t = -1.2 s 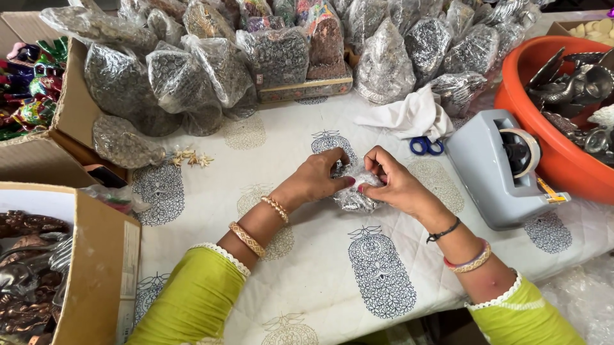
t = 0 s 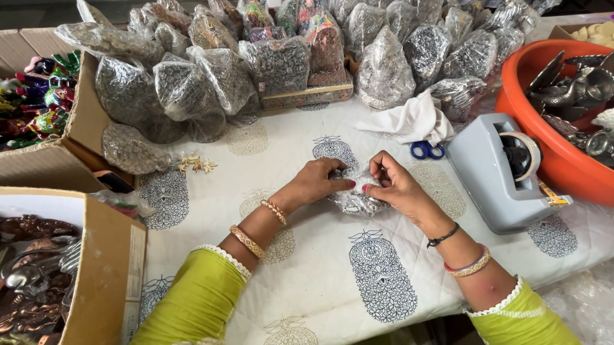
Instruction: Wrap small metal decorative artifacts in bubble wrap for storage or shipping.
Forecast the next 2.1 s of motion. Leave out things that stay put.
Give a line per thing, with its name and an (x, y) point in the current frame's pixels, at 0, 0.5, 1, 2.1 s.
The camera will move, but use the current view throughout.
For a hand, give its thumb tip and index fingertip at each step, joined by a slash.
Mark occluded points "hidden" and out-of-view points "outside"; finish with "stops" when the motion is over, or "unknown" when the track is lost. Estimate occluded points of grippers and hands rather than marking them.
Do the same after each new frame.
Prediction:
silver metal artifact in bubble wrap: (358, 196) (367, 186) (325, 159) (302, 151)
left hand: (353, 187)/(344, 171) (360, 181)/(351, 156) (316, 159)/(307, 126) (297, 162)/(289, 133)
right hand: (364, 193)/(372, 176) (385, 173)/(391, 158) (337, 150)/(337, 113) (329, 160)/(323, 146)

